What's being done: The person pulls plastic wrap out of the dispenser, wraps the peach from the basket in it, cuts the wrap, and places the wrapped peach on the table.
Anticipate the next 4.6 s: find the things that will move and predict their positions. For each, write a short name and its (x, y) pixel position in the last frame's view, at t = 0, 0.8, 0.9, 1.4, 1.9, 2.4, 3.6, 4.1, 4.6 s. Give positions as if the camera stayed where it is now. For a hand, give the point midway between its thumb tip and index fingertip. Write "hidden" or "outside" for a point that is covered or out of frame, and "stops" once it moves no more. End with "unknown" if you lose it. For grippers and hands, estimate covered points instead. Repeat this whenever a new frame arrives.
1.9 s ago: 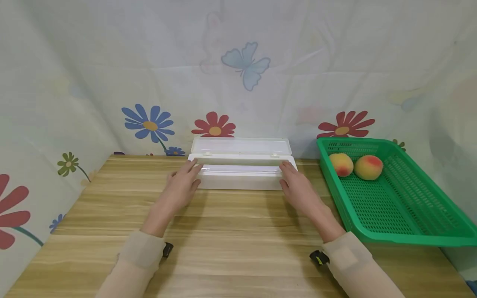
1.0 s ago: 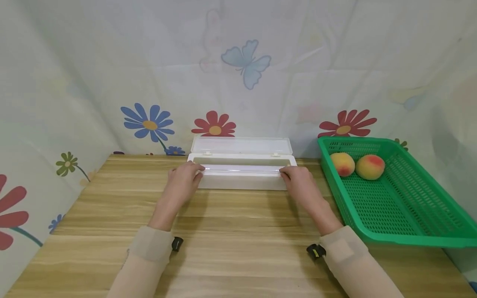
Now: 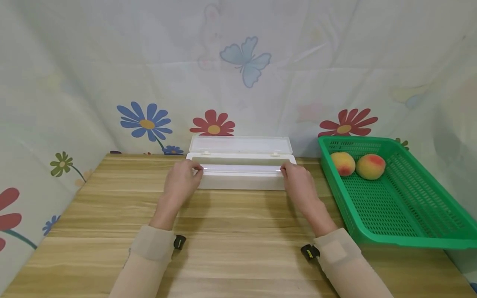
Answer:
left hand: (207, 171) (206, 168) (206, 168) (207, 167) (206, 166) (205, 161) (205, 152) (205, 157) (205, 158)
right hand: (285, 170) (285, 170) (286, 170) (285, 168) (287, 167) (291, 162) (290, 155) (286, 162) (287, 162)

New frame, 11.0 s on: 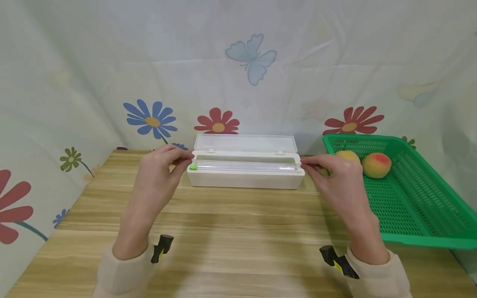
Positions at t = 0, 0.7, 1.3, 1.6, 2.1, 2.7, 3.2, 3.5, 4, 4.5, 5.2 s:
clear plastic wrap: (247, 163) (248, 166) (247, 170) (247, 175) (248, 182) (245, 189) (245, 195) (245, 198) (245, 201) stops
left hand: (195, 161) (196, 165) (194, 173) (197, 184) (201, 195) (206, 205) (204, 211) (205, 215) (205, 220) (206, 224) (212, 220)
right hand: (303, 163) (307, 169) (307, 178) (306, 187) (302, 197) (291, 204) (289, 211) (290, 215) (290, 224) (288, 227) (295, 224)

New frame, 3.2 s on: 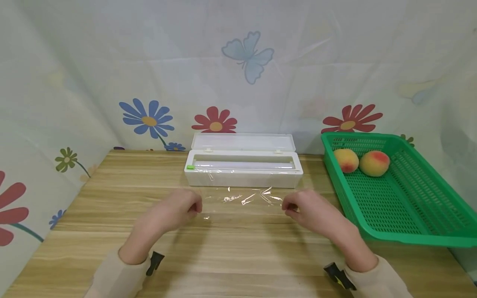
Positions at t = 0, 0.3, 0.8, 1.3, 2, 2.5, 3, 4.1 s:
left hand: (202, 211) (202, 215) (202, 220) (203, 224) (209, 220) (208, 191) (202, 169) (198, 166)
right hand: (287, 211) (288, 214) (288, 223) (286, 226) (292, 223) (297, 202) (325, 168) (345, 152)

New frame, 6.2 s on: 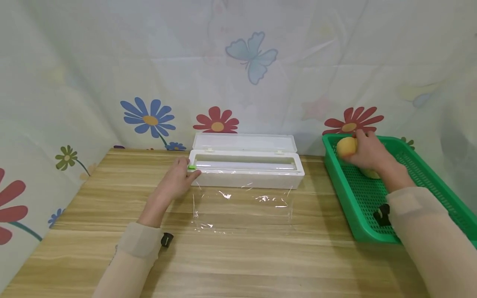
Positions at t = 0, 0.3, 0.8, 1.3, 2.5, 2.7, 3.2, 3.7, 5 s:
yellow and red peach: (348, 148) (347, 139) (331, 135) (312, 141) (252, 204) (247, 211) (244, 214) (242, 212) (243, 206)
right hand: (349, 147) (348, 139) (331, 137) (314, 144) (254, 201) (249, 207) (246, 210) (245, 206) (258, 205)

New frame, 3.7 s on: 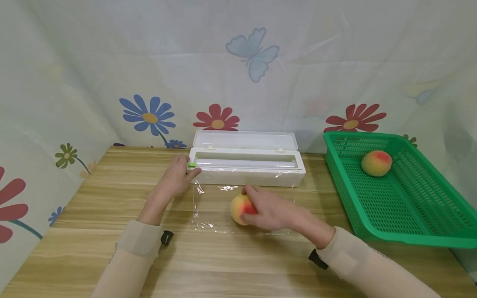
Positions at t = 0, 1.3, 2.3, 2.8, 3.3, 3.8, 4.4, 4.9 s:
clear plastic wrap: (231, 202) (231, 202) (244, 204) (244, 202) (243, 199) (244, 192) (243, 186) (242, 181)
yellow and red peach: (243, 210) (244, 204) (244, 204) (244, 204) (243, 204) (243, 194) (243, 188) (242, 182)
left hand: (200, 165) (202, 159) (217, 226) (213, 223) (215, 216) (216, 201) (220, 190) (228, 185)
right hand: (245, 204) (259, 203) (275, 225) (276, 223) (275, 216) (273, 205) (269, 191) (268, 183)

